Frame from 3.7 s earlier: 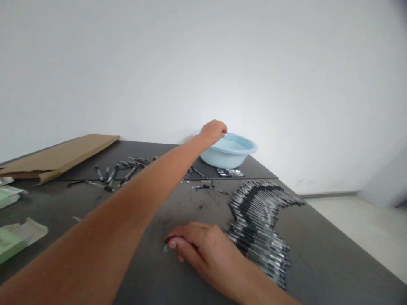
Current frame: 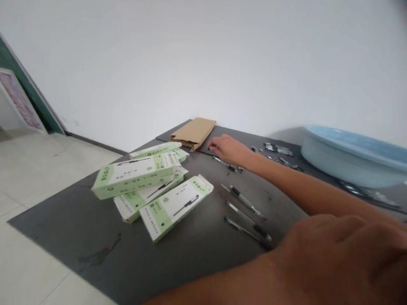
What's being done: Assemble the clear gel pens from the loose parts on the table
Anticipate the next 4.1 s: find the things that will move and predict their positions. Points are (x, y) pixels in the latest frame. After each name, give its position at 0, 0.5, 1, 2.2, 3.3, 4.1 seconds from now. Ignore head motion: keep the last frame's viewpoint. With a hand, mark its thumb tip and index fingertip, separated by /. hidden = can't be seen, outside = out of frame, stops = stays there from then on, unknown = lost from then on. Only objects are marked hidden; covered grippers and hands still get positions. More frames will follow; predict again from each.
clear pen cap: hidden outside (399, 283) (388, 276) (394, 281) (394, 272)
black pen cap clip: (207, 153) outside outside outside hidden outside
left hand: outside outside (396, 294)/outside (394, 292)/(402, 287) (405, 296)/outside outside/(400, 281)
right hand: (212, 150)/(210, 150) outside/(377, 230) outside outside/(403, 252) outside outside

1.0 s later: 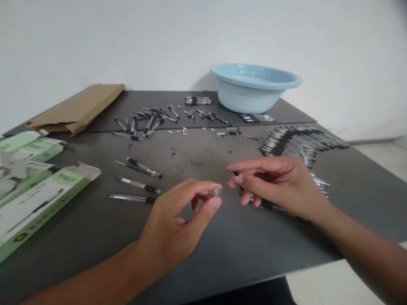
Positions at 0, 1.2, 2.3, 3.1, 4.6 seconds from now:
clear pen cap: (216, 191) (216, 188) (217, 191) (213, 185) (229, 208)
left hand: (214, 200)/(220, 193) (217, 198)/(221, 192) (219, 198)/(224, 194) (220, 195)/(216, 189) (231, 218)/(230, 213)
right hand: (236, 182)/(227, 170) (237, 189)/(219, 168) (235, 183)/(230, 180) (232, 198)/(235, 185) (230, 231)/(237, 207)

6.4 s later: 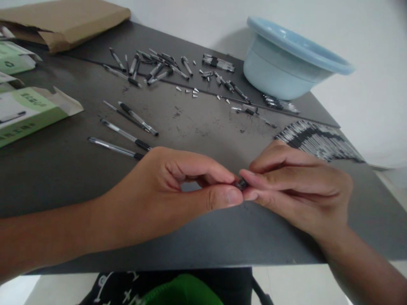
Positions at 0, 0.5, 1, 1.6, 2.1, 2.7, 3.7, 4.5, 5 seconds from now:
clear pen cap: (239, 183) (235, 179) (231, 181) (226, 161) (222, 145) (227, 179) hidden hidden hidden
black pen cap clip: (243, 183) (236, 182) (230, 187) (232, 187) (223, 148) (228, 187) (240, 186) (231, 184) hidden
gel ink refill: (121, 113) (121, 113) (121, 113) (121, 113) (121, 113) (121, 113) (121, 113) (130, 120) (147, 84)
left hand: (241, 198)/(246, 205) (243, 189)/(249, 196) (238, 188)/(250, 191) (236, 184)/(244, 191) (224, 140)/(234, 149) (239, 192)/(231, 184) (243, 263)/(252, 197) unknown
right hand: (241, 201)/(237, 183) (238, 199)/(231, 183) (237, 194)/(227, 183) (236, 189)/(229, 169) (246, 162)/(235, 146) (270, 148)/(265, 137) (115, 125)/(121, 126) (127, 123)/(137, 124) (152, 98)/(160, 105)

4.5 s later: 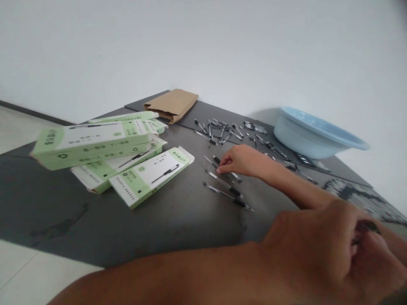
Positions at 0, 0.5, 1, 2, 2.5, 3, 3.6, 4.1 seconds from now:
clear pen cap: hidden (369, 225) (316, 178) (296, 187) (307, 176) (303, 168) (276, 153) (294, 166)
black pen cap clip: (368, 226) (373, 226) (317, 178) (297, 187) (308, 175) (304, 168) (276, 153) (295, 165)
gel ink refill: (218, 167) (260, 155) (320, 199) (313, 201) (332, 191) (331, 172) (286, 152) (304, 168)
clear pen barrel with black grip: (228, 169) (228, 169) (228, 169) (228, 169) (228, 169) (242, 155) (307, 195) (308, 195)
left hand: (398, 266)/(370, 230) (379, 240)/(377, 236) (315, 186)/(321, 182) (298, 192)/(293, 195) (313, 183)/(304, 180) (308, 175)/(304, 178) (286, 156)/(275, 163) (304, 169)/(293, 180)
right hand: (219, 169)/(220, 170) (266, 164)/(265, 166) (325, 202)/(315, 199) (320, 208)/(311, 198) (272, 167)/(266, 167) (244, 159)/(246, 164) (298, 207)/(301, 206) (337, 177)/(306, 177)

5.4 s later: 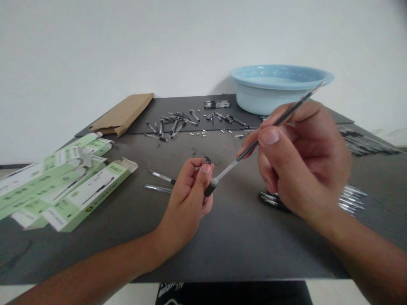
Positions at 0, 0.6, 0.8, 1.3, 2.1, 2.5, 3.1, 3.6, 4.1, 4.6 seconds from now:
clear pen cap: (207, 161) (207, 160) (205, 160) (211, 161) (230, 144) (233, 144) (221, 165) (220, 169) (220, 178) (226, 178)
black pen cap clip: (209, 160) (208, 159) (206, 159) (211, 160) (228, 147) (232, 148) (221, 166) (221, 168) (221, 176) (227, 177)
gel ink refill: (267, 132) (227, 163) (217, 176) (215, 184) (215, 175) (219, 169) (195, 168) (205, 172) hidden hidden
clear pen barrel with black grip: (210, 188) (211, 186) (210, 188) (210, 191) (209, 187) (213, 182) (196, 184) (202, 184) (210, 195) (220, 194)
left hand: (212, 161)/(211, 174) (214, 160)/(212, 169) (211, 159)/(210, 170) (214, 162)/(211, 179) (209, 173)/(210, 200) (206, 176)/(214, 190) (217, 175)/(222, 185) (220, 175)/(229, 186) (213, 183)/(227, 183) (219, 188)/(229, 180)
right hand: (258, 135)/(268, 138) (217, 179)/(220, 175) (243, 157)/(214, 153) (211, 171)/(198, 156) (224, 148)/(224, 132) (233, 143)/(227, 121) (222, 169)/(207, 154) (222, 175)/(207, 160) (226, 148)/(230, 141) (203, 132)/(203, 133)

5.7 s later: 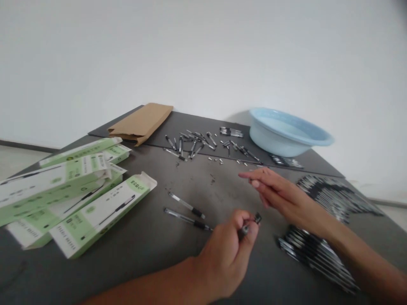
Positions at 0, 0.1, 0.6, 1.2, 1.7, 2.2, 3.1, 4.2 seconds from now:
clear pen cap: (257, 219) (258, 220) (266, 230) (271, 237) (274, 242) (279, 247) (281, 248) hidden
black pen cap clip: (258, 218) (260, 219) (267, 229) (272, 237) (276, 241) (280, 247) (282, 249) hidden
gel ink refill: hidden hidden (251, 226) (254, 223) (260, 229) (267, 233) (269, 236) hidden
clear pen barrel with black grip: (242, 232) (243, 232) (247, 237) (251, 239) (255, 244) (260, 247) stops
silver cone pen tip: hidden hidden (279, 213) (286, 222) (288, 214) (290, 222) (282, 232) (271, 236)
left hand: (257, 224)/(258, 228) (259, 223)/(260, 230) (267, 233)/(263, 247) (270, 237)/(269, 252) (276, 244)/(271, 260) (282, 248)/(282, 269) (282, 248)/(281, 267) (284, 246)/(273, 282)
right hand: (257, 183)/(240, 175) (269, 202)/(249, 194) (283, 216)/(271, 210) (288, 228)/(279, 217) (288, 219)/(282, 211) (291, 222)/(284, 219) (282, 238)/(280, 227) (275, 242)/(265, 235)

